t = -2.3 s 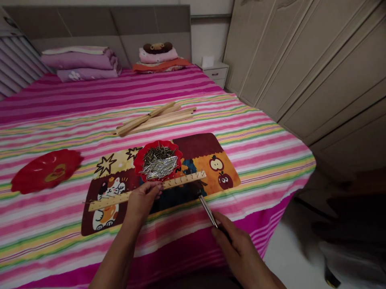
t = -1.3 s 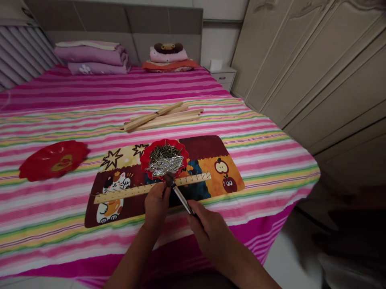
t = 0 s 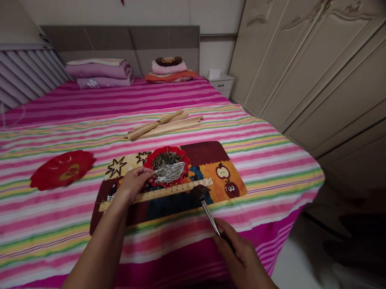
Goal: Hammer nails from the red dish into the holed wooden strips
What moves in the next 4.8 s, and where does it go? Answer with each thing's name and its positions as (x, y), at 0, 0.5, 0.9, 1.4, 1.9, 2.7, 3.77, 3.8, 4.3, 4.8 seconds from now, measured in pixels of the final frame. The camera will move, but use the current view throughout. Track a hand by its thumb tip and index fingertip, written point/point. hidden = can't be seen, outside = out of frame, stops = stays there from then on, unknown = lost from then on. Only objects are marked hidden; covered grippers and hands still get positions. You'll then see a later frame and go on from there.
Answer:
claw hammer with metal shaft: (210, 217) (208, 218) (208, 221) (205, 223) (205, 223) (184, 211) (222, 217) (223, 216) (230, 214) (231, 212)
holed wooden strip with nails: (157, 193) (157, 193) (157, 193) (157, 193) (157, 193) (157, 193) (157, 194) (156, 194) (166, 198) (170, 195)
small metal nail: (154, 173) (147, 175) (149, 186) (150, 200) (162, 192) (165, 193) hidden hidden hidden hidden
left hand: (155, 172)/(153, 174) (145, 177)/(144, 179) (141, 208)/(138, 211) (150, 202)/(149, 202) (163, 193)/(162, 191) (165, 194)/(166, 193) (108, 210)/(105, 201) (109, 210)/(106, 201) (127, 217)/(126, 208) unknown
right hand: (216, 233)/(208, 217) (216, 236)/(208, 220) (214, 238)/(207, 221) (211, 240)/(204, 223) (211, 239)/(205, 221) (190, 224)/(181, 214) (226, 236)/(222, 218) (227, 236)/(224, 217) (234, 231)/(230, 215) (235, 229)/(231, 214)

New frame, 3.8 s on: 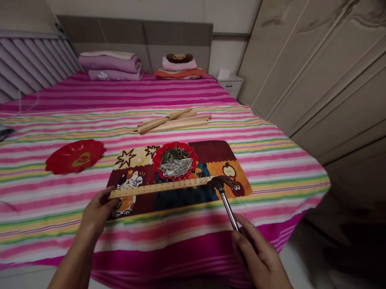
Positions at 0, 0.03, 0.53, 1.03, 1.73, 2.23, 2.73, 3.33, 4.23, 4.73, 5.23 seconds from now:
claw hammer with metal shaft: (230, 212) (231, 212) (238, 210) (238, 208) (239, 208) (237, 210) (236, 210) (235, 215) (232, 215) (226, 216) (213, 208)
holed wooden strip with nails: (164, 186) (164, 186) (174, 191) (179, 188) stops
small metal nail: hidden hidden hidden hidden hidden (173, 166) (175, 165) (186, 190) (185, 184) (184, 185) (187, 186)
left hand: (119, 197)/(116, 188) (120, 197)/(117, 188) (138, 205)/(135, 197) unknown
right hand: (234, 230)/(229, 213) (236, 229)/(231, 213) (242, 226)/(237, 211) (243, 225)/(238, 210) (244, 224)/(238, 210) (243, 226)/(236, 212) (242, 227)/(236, 213) (239, 229)/(232, 215) (237, 230)/(229, 215) (232, 231)/(224, 214) (219, 226)/(211, 208)

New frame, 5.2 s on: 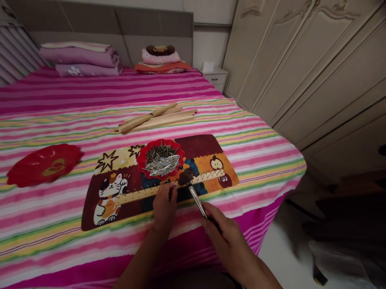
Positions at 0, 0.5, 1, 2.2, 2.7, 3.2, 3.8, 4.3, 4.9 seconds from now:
claw hammer with metal shaft: (199, 203) (200, 205) (211, 206) (209, 211) (209, 210) (191, 201) (201, 204) (210, 205) (207, 208)
left hand: (175, 188)/(176, 186) (174, 189)/(174, 186) (164, 167)/(165, 168) (166, 189)/(165, 186) (167, 188)/(168, 185) (169, 187)/(172, 187) (163, 185)/(164, 183) (164, 166)/(165, 168) (155, 182)/(152, 181)
right hand: (205, 220)/(197, 203) (206, 221)/(199, 206) (217, 222)/(210, 207) (215, 226)/(208, 211) (214, 226)/(207, 210) (197, 218)/(189, 205) (207, 221)/(200, 206) (215, 220)/(208, 207) (213, 225)/(206, 211)

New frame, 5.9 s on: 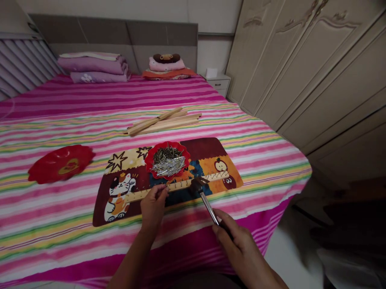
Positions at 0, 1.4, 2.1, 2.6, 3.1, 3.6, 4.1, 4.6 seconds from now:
claw hammer with metal shaft: (209, 209) (209, 208) (209, 210) (207, 211) (206, 213) (190, 206) (183, 206) (181, 203)
small metal nail: hidden hidden (157, 170) (161, 188) (162, 187) stops
left hand: (168, 188)/(166, 187) (155, 172)/(155, 172) (158, 170)/(156, 170) (161, 189)/(160, 188) (162, 189)/(161, 187) (163, 190)/(163, 189) stops
right hand: (215, 223)/(207, 210) (216, 225)/(208, 210) (215, 226)/(207, 213) (212, 227)/(206, 214) (211, 229)/(206, 216) (197, 223)/(189, 212) (191, 222)/(182, 209) (188, 219)/(179, 210)

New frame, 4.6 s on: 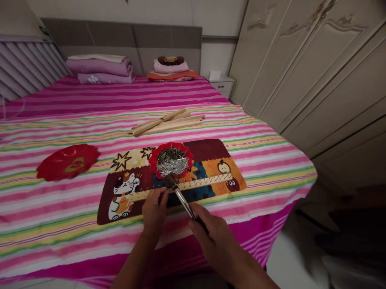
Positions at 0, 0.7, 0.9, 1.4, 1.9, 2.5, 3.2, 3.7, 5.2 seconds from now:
claw hammer with metal shaft: (185, 204) (217, 201) (218, 205) (218, 206) (213, 211) (212, 214) (209, 216) (179, 207) (209, 212)
small metal nail: hidden hidden hidden (165, 161) (157, 176) (158, 192) (160, 190) (161, 190) hidden
left hand: (166, 191)/(167, 191) (160, 177)/(160, 176) (163, 165)/(160, 169) (167, 161)/(165, 162) (156, 177)/(154, 173) (158, 192)/(155, 189) (160, 190)/(160, 193) (160, 193)/(163, 195) (161, 170)/(164, 171)
right hand: (193, 220)/(183, 210) (224, 219)/(217, 205) (224, 222)/(217, 207) (223, 222)/(216, 207) (219, 227)/(211, 212) (217, 228)/(209, 214) (215, 231)/(208, 219) (186, 221)/(177, 212) (216, 227)/(207, 216)

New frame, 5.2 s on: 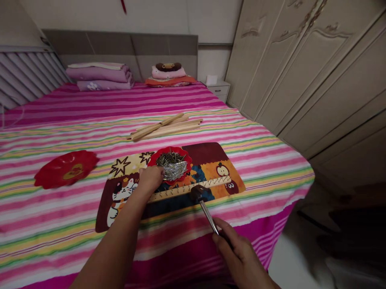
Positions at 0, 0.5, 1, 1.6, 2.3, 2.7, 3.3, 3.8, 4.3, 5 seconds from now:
claw hammer with metal shaft: (208, 216) (206, 219) (208, 219) (206, 221) (202, 223) (181, 214) (187, 213) (212, 215) (210, 216) (205, 220)
small metal nail: hidden hidden (163, 170) (146, 190) (152, 196) (155, 197) hidden hidden hidden hidden
left hand: (160, 175)/(163, 176) (163, 175)/(164, 178) (161, 173)/(163, 175) (146, 190)/(145, 189) (151, 197)/(152, 197) (154, 198)/(156, 199) (152, 200)/(154, 197) (163, 173)/(163, 177) (142, 190)/(140, 191) (146, 199)/(147, 199)
right hand: (215, 232)/(206, 220) (213, 234)/(205, 223) (214, 235)/(206, 223) (212, 239)/(204, 222) (209, 239)/(201, 225) (187, 230)/(179, 221) (193, 232)/(187, 218) (217, 230)/(210, 216) (216, 232)/(208, 217) (210, 238)/(203, 223)

